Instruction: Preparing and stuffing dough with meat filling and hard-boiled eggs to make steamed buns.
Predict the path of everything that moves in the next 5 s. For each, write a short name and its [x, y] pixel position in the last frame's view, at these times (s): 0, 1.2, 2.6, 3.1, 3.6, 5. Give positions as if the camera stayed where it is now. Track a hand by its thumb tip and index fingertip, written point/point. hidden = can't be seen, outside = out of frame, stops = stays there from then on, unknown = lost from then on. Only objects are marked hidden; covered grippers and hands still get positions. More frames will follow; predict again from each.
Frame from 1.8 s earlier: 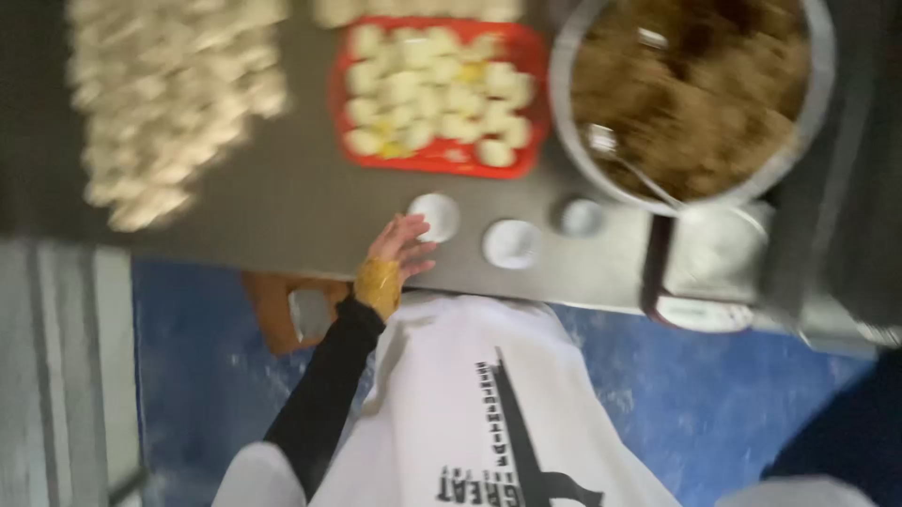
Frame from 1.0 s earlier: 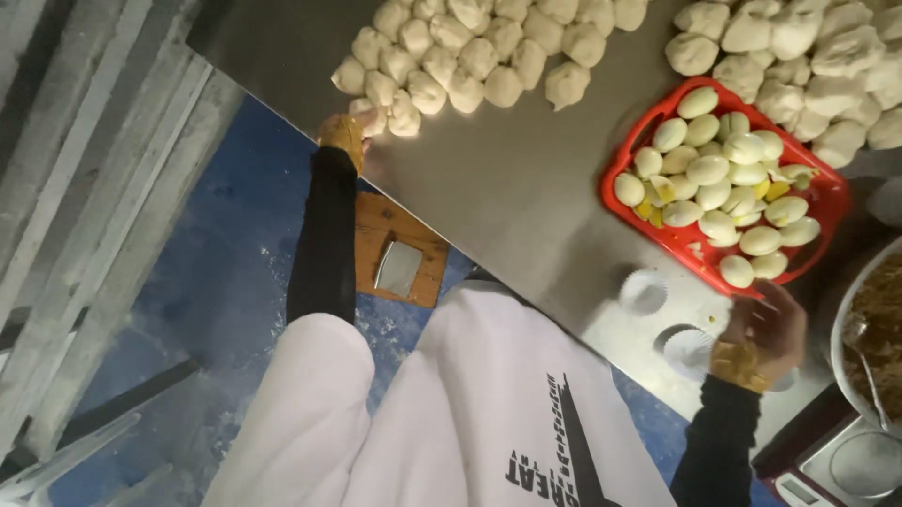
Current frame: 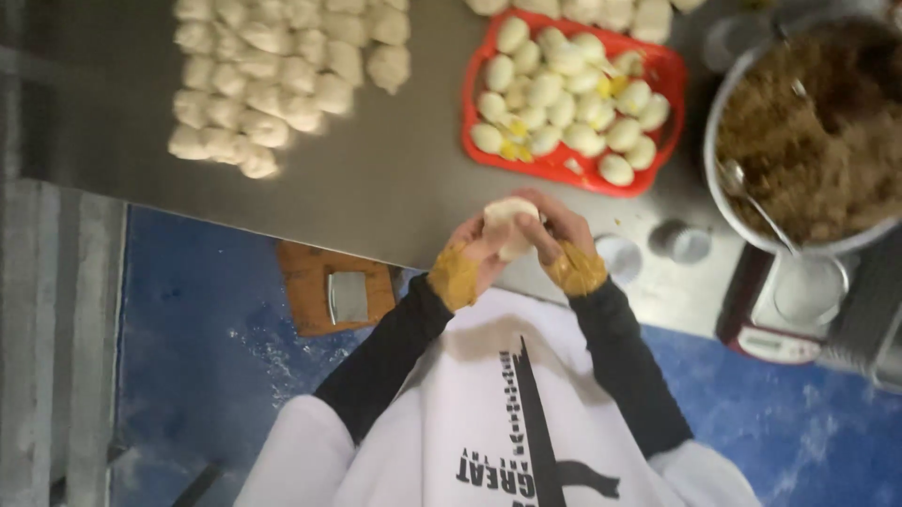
dough ball made into a stuffed bun: [510, 225] [564, 235] [589, 251] [608, 259] [594, 244] [567, 240]
metal spoon: [757, 207] [757, 207] [757, 207] [757, 207] [717, 212] [740, 235]
left hand: [501, 224]/[514, 196] [547, 225]/[564, 209] [531, 218]/[568, 213] [566, 259]/[576, 238] [539, 230]/[552, 222] [524, 241]/[531, 222]
right hand: [523, 216]/[518, 196] [617, 162]/[611, 153] [574, 234]/[577, 209] [642, 245]/[655, 222] [744, 246]/[752, 239] [737, 260]/[736, 230]

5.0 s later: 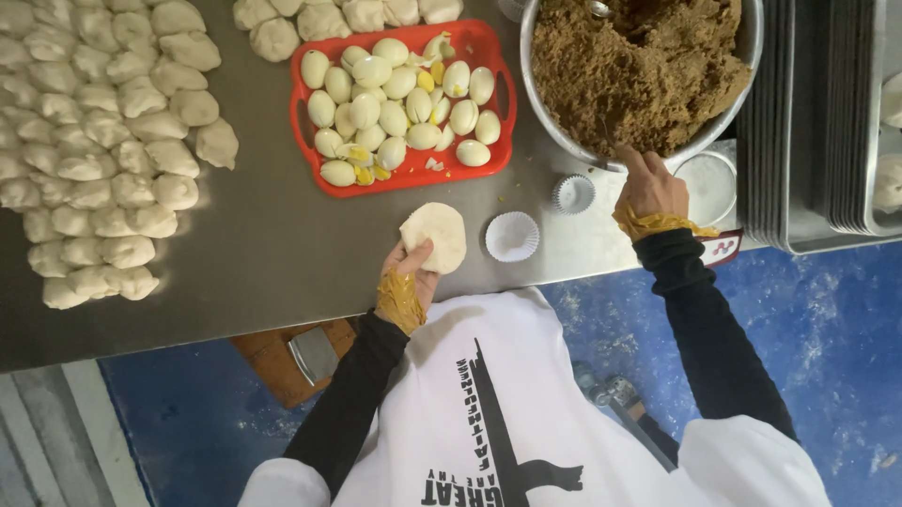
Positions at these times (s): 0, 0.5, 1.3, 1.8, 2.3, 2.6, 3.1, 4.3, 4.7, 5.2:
dough ball made into a stuffed bun: [434, 238] [432, 238] [519, 150] [495, 143] [474, 158] [492, 155] [559, 121] [439, 235] [394, 263] [359, 259]
metal spoon: [623, 152] [623, 155] [596, 146] [530, 170] [517, 159] [539, 156] [646, 133] [635, 143] stops
scoop of brown meat filling: hidden hidden [567, 113] [497, 145] [476, 157] [498, 154] [562, 123] [441, 236] [398, 264] [362, 259]
left hand: [426, 244]/[429, 221] [426, 243]/[429, 220] [489, 131]/[514, 125] [469, 142]/[482, 126] [452, 151]/[461, 132] [480, 152]/[487, 131] [556, 123]/[558, 102] [427, 237]/[437, 216] [385, 265]/[391, 245] [343, 262]/[351, 242]
right hand: [632, 176]/[619, 148] [646, 165]/[623, 148] [633, 180]/[616, 161] [566, 228]/[542, 179] [570, 229]/[544, 184] [593, 224]/[567, 178] [640, 182]/[647, 138] [467, 224]/[459, 207] [426, 191]/[419, 178] [360, 151]/[347, 134]

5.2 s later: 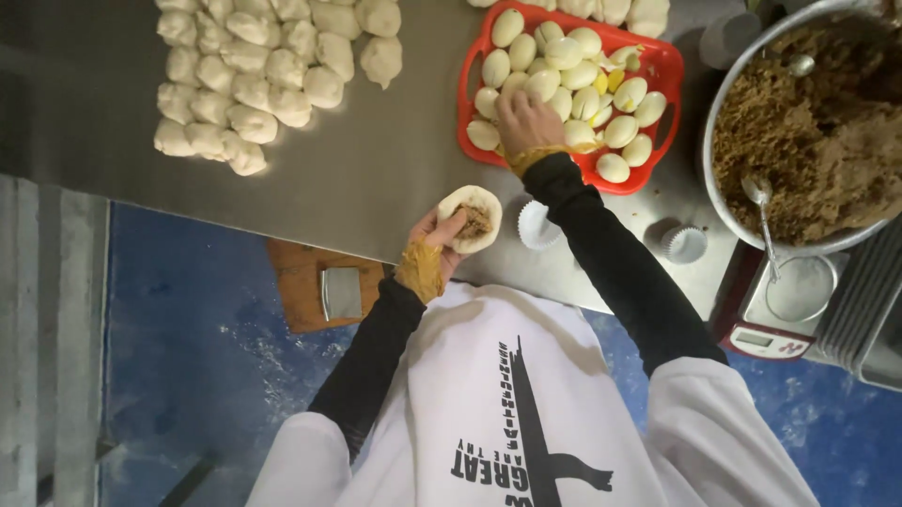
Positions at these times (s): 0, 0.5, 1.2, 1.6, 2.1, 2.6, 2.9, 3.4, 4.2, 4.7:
dough ball made into a stuffed bun: [469, 220] [517, 207] [557, 221] [549, 225] [559, 226] [563, 225] [556, 227] [563, 229] [563, 233] [577, 209]
hard-boiled egg wedge: hidden [529, 183] [567, 211] [566, 219] [565, 221] [565, 222] [561, 224] hidden hidden [579, 213]
scoop of brown meat filling: [472, 221] [517, 211] [551, 232] [545, 234] [557, 232] [568, 230] hidden hidden hidden [572, 198]
left hand: [456, 216]/[467, 200] [500, 183]/[526, 180] [551, 212]/[563, 195] [544, 211]/[564, 198] [554, 218]/[572, 200] [559, 225]/[566, 205] [563, 230]/[566, 210] [567, 237]/[575, 207] [567, 232]/[582, 209] [569, 213]/[571, 182]
right hand: [504, 120]/[502, 99] [545, 188]/[546, 167] [575, 228]/[576, 209] [577, 233]/[579, 216] [566, 237]/[564, 207] [590, 248]/[594, 215] [583, 246]/[591, 236] [593, 234]/[596, 227] [586, 233]/[590, 218] [605, 229]/[612, 212]

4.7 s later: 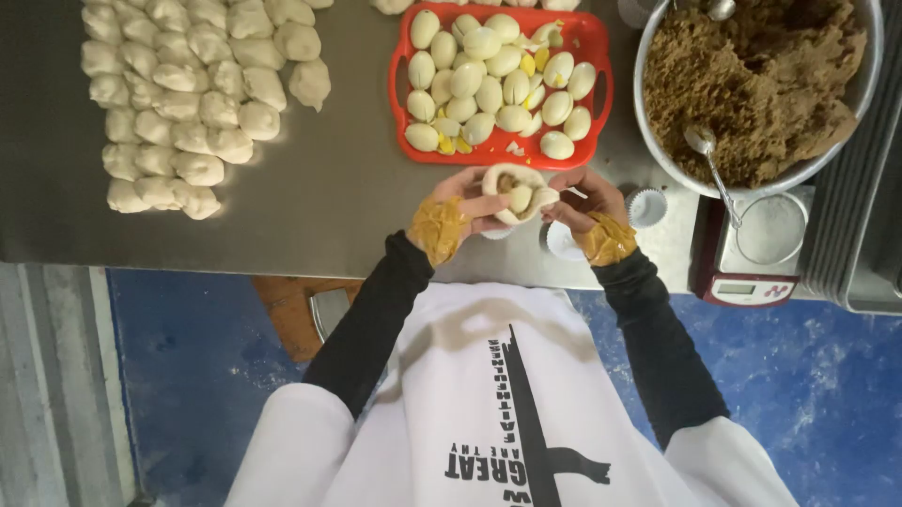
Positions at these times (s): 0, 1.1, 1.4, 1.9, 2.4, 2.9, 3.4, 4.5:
dough ball made into a stuffed bun: [516, 194] [497, 206] [502, 208] [502, 203] [505, 201] [507, 190] [504, 204] [498, 198]
hard-boiled egg wedge: [519, 199] [499, 208] [503, 208] [503, 203] [502, 199] [502, 194] hidden hidden
scoop of brown meat filling: [509, 184] [493, 199] [502, 205] [504, 199] [505, 192] [507, 186] hidden hidden
left hand: [506, 201]/[505, 169] [501, 221]/[493, 187] [505, 217]/[505, 179] [502, 200]/[508, 179] [500, 199]/[513, 177] [503, 201]/[505, 162] [497, 206]/[507, 170] [463, 159]/[496, 176]
right hand: [547, 209]/[551, 190] [521, 233]/[529, 220] [526, 222]/[534, 203] [523, 213]/[531, 196] [520, 209]/[524, 185] [530, 213]/[538, 199] [520, 214]/[530, 192] [506, 210]/[517, 199]

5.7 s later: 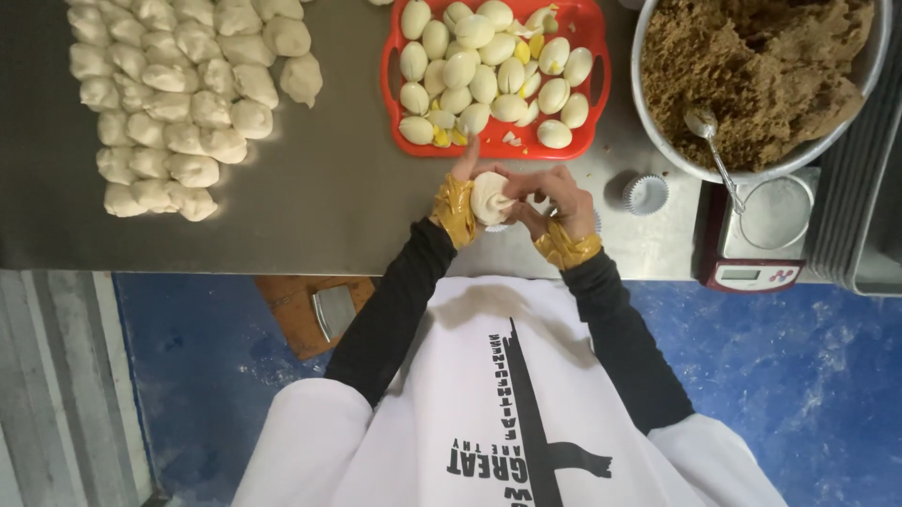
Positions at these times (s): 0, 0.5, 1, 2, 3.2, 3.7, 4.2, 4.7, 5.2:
dough ball made into a stuffed bun: [492, 199] [494, 205] [490, 186] [507, 218] [508, 205] [625, 233] [649, 211] [569, 225] [602, 265]
white paper liner: [493, 212] [493, 212] [493, 212] [493, 212] [469, 205] [453, 235] [467, 205] stops
white paper liner: hidden hidden hidden hidden [501, 213] [612, 244] [624, 205] [545, 219] [568, 270]
white paper liner: hidden hidden hidden hidden hidden hidden [495, 207] [544, 189] [567, 203]
left hand: [463, 134]/[507, 178] [496, 141]/[526, 183] [444, 151]/[491, 153] [415, 220]/[431, 189] [449, 183]/[465, 166] [442, 221]/[460, 208] [475, 212]/[446, 172] [501, 169]/[547, 163] [532, 178]/[572, 184]
right hand: [510, 204]/[512, 186] [498, 210]/[514, 182] [498, 208]/[498, 168] [512, 234]/[522, 206] [521, 214]/[519, 190] [628, 250]/[612, 224] [626, 227]/[637, 197] [564, 231]/[562, 201] [597, 272]/[587, 243]

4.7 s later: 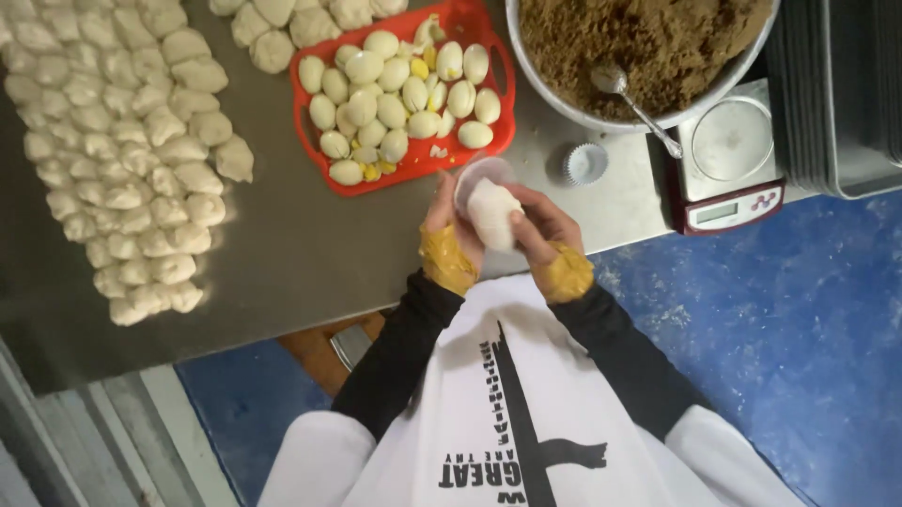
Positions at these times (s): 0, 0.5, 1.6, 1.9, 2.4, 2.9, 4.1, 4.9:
dough ball made into a stuffed bun: [493, 215] [549, 243] outside hidden hidden hidden hidden hidden
dough ball: [185, 297] [185, 297] [185, 297] [185, 297] [185, 297] [185, 297] [266, 254] [382, 222]
white paper liner: [490, 211] [535, 253] hidden hidden hidden hidden hidden hidden
white paper liner: [483, 183] [520, 187] [456, 221] [482, 237] [498, 202] [523, 160] hidden hidden
left hand: [432, 177]/[479, 157] [476, 174]/[520, 168] [431, 221]/[441, 203] [471, 236]/[474, 215] [417, 255]/[421, 243] [332, 267]/[335, 257] [302, 249]/[290, 235] [397, 212]/[423, 188]
right hand: [510, 218]/[505, 189] [563, 247]/[549, 221] unknown

